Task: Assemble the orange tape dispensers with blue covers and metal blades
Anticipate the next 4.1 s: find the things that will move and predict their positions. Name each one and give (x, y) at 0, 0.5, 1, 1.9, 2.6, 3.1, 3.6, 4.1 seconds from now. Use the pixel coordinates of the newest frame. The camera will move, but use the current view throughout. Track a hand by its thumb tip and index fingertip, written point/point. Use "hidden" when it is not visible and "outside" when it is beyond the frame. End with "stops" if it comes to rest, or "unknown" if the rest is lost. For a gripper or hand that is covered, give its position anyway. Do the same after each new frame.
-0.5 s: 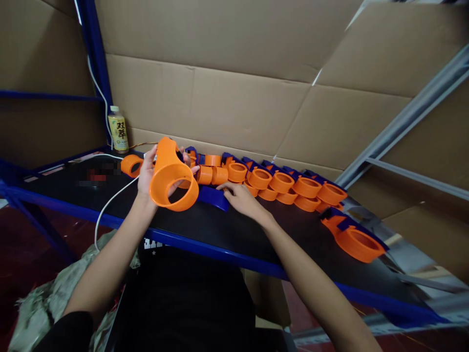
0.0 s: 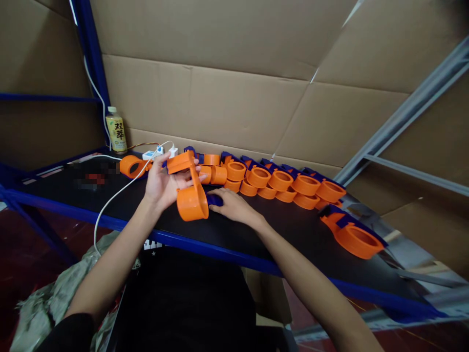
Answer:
orange tape dispenser: (190, 190) (212, 197) (214, 196) (220, 196) (218, 192) (279, 220) (319, 222) (325, 223)
blue plastic cover: (215, 199) (216, 177) (212, 179) (233, 199) (260, 201) (273, 202) (327, 210) (332, 216)
left hand: (173, 151)/(190, 153) (206, 172)/(205, 168) (205, 171)/(201, 168) (226, 208)/(214, 172) (216, 181)/(199, 168) (220, 184)/(221, 187) (233, 205)/(235, 208) (219, 200)/(222, 205)
right hand: (210, 205)/(207, 194) (221, 189)/(216, 169) (219, 190)/(213, 172) (229, 185)/(228, 179) (224, 188)/(220, 171) (277, 222)/(280, 205) (315, 222)/(325, 211) (302, 228)/(301, 214)

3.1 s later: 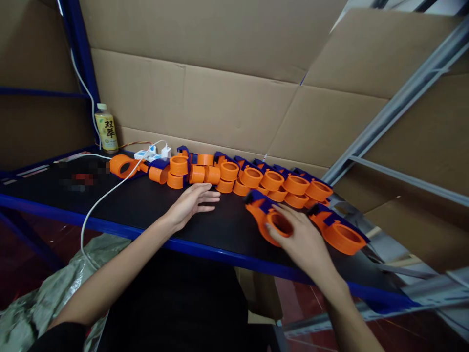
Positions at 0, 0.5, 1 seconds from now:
orange tape dispenser: (270, 219) (307, 220) (312, 221)
blue plastic cover: (264, 201) (314, 209) (319, 214)
left hand: (212, 184)/(213, 187) (224, 205)/(227, 207) (211, 200)/(213, 205)
right hand: (268, 221)/(271, 204) (303, 220)/(313, 209) (292, 226)/(291, 212)

